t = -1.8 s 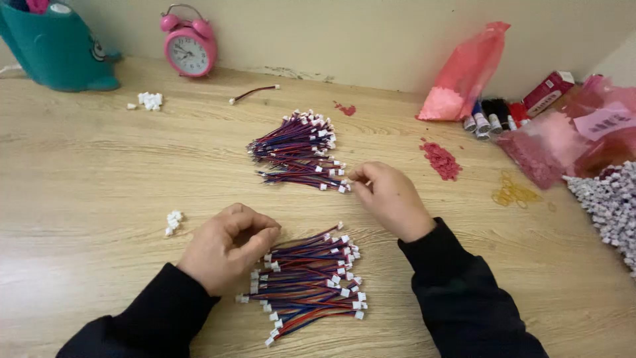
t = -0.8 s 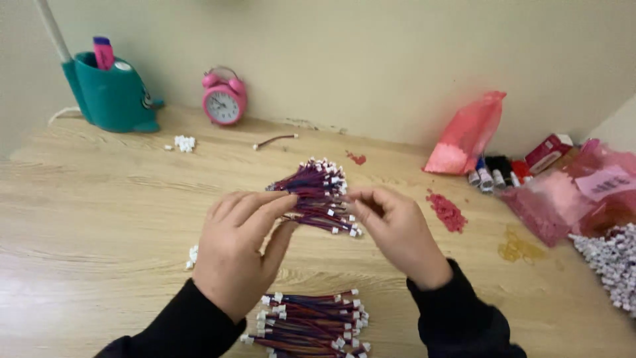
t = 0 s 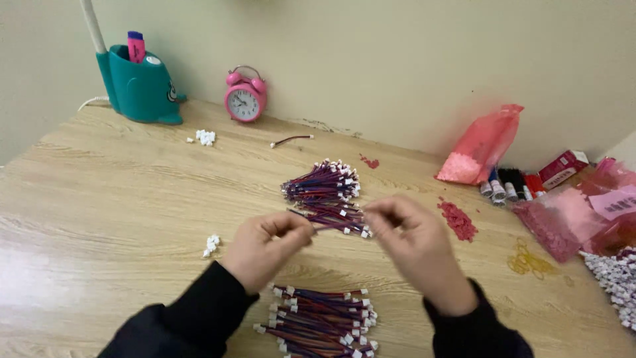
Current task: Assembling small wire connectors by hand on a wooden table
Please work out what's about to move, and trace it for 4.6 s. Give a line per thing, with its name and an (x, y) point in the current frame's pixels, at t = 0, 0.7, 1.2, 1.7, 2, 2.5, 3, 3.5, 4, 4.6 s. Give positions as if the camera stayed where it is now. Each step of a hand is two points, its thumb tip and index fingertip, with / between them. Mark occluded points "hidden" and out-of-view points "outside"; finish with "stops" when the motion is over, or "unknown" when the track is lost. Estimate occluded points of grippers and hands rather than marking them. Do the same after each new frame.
red and blue wire lead with white plug: (336, 223) (324, 232) (324, 230) (324, 231) (323, 228) (325, 232) (324, 229) (325, 230) (324, 235) (323, 240)
left hand: (312, 230)/(313, 242) (315, 234)/(317, 230) (315, 231)/(316, 232) (321, 236)/(320, 236) (320, 232)/(321, 235) (318, 231)/(320, 234) (317, 230)/(315, 231) (318, 233)/(321, 228) (322, 237)/(327, 234) (217, 254)/(214, 225)
right hand: (367, 219)/(363, 215) (331, 235)/(337, 248) (330, 233)/(334, 246) (328, 236)/(330, 249) (329, 232)/(331, 248) (330, 229)/(333, 251) (329, 229)/(330, 242) (329, 233)/(327, 229) (327, 240)/(321, 241) (328, 238)/(328, 245)

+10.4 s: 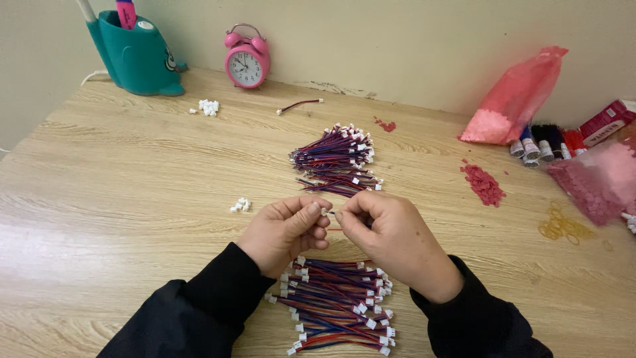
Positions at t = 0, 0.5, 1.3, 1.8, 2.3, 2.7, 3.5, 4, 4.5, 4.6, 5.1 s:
red and blue wire lead with white plug: (336, 218) (337, 220) (335, 222) (328, 211) (329, 209) (329, 209) (330, 210) (326, 212) (338, 214) (341, 239) (335, 256)
left hand: (318, 205)/(329, 205) (321, 211)/(329, 209) (323, 214)/(327, 214) (311, 201)/(318, 198) (312, 200)/(316, 190) (312, 203)/(316, 191) (313, 200)/(318, 194) (314, 201)/(317, 195) (313, 204)/(312, 196) (310, 220)/(313, 211) (317, 230)/(324, 230)
right hand: (341, 214)/(341, 223) (343, 216)/(346, 225) (333, 218)/(334, 228) (326, 222)/(319, 224) (332, 214)/(335, 221) (337, 214)/(340, 220) (334, 212)/(338, 221) (328, 214)/(328, 222) (345, 196)/(342, 196) (375, 180)/(369, 180) (360, 204)/(361, 199)

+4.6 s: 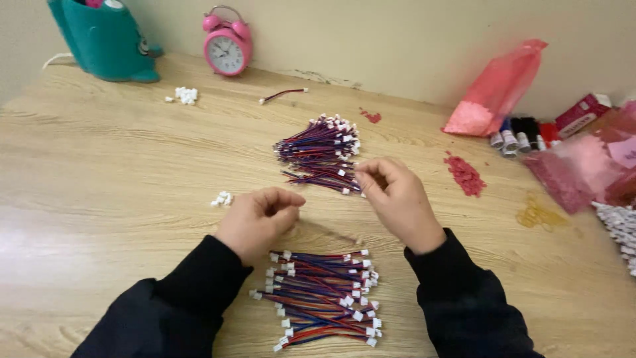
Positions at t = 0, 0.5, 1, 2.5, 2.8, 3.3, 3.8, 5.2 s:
red and blue wire lead with white plug: (329, 232) (318, 250) stops
red and blue wire lead with white plug: hidden (325, 186) (329, 195) (325, 195) (314, 211) (318, 198) (314, 200) (312, 197)
left hand: (297, 213)/(300, 204) (305, 224)/(311, 223) (304, 219)/(310, 216) (291, 201)/(293, 203) (307, 214)/(308, 215) (307, 203)/(308, 193) (308, 195)/(311, 197) (306, 196)/(307, 199)
right hand: (363, 172)/(357, 172) (348, 196)/(349, 191) (347, 209)/(350, 203) (361, 193)/(359, 173) (318, 211)/(314, 207) (329, 199)/(326, 207) (321, 197)/(316, 212) (321, 198)/(319, 214)

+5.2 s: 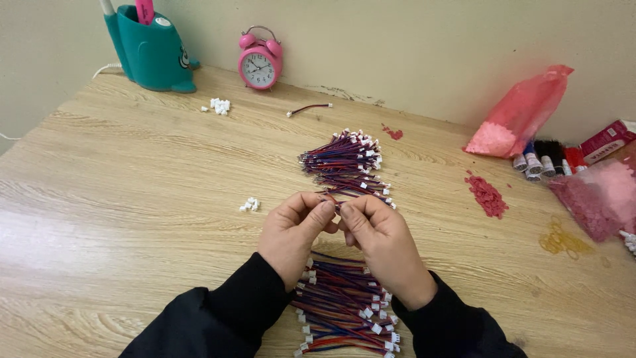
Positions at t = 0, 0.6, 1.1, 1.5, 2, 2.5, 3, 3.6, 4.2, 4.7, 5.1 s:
red and blue wire lead with white plug: (337, 207) (339, 207) (333, 219) (331, 222) (328, 224) (329, 224) (330, 231) (332, 231) (329, 232) stops
small white connector housing: hidden hidden hidden hidden hidden hidden hidden hidden hidden (304, 216) (314, 228)
left hand: (331, 205)/(331, 208) (330, 210)/(329, 207) (330, 216)/(329, 214) (319, 214)/(322, 211) (323, 216)/(324, 219) (322, 219)/(324, 222) (321, 221)/(323, 221) (290, 203)/(285, 182) (243, 209)/(239, 205) (308, 225)/(303, 207) (320, 238)/(319, 223)
right hand: (346, 207)/(343, 223) (346, 209)/(341, 203) (339, 219)/(335, 220) (338, 224)/(337, 229) (335, 226)/(336, 228) (335, 225)/(336, 228) (335, 226)/(333, 229) (336, 230)/(338, 238) (333, 235)/(332, 238) stops

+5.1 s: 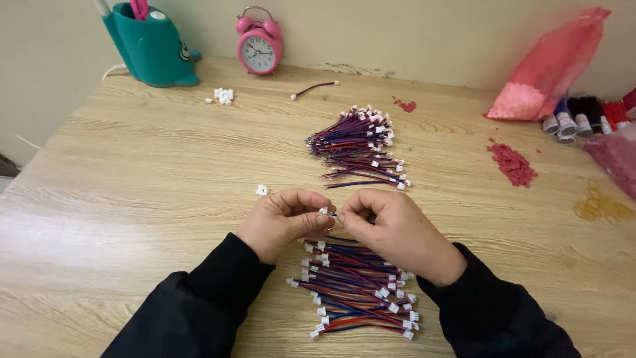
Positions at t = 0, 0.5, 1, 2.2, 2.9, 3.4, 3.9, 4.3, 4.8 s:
red and blue wire lead with white plug: (337, 218) (339, 219) (341, 221) (341, 220) (339, 219) (335, 213) (330, 206) stops
left hand: (331, 220)/(329, 205) (331, 223)/(329, 207) (331, 226)/(330, 211) (329, 217)/(333, 209) (329, 218)/(332, 210) (326, 212)/(328, 205) (320, 204)/(324, 197) stops
right hand: (340, 216)/(341, 221) (341, 214)/(345, 219) (343, 221)/(347, 225) (346, 213)/(351, 218) (342, 214)/(347, 221) (341, 211)/(338, 214) (332, 211)/(328, 212) (331, 210)/(328, 208) (335, 208)/(337, 209)

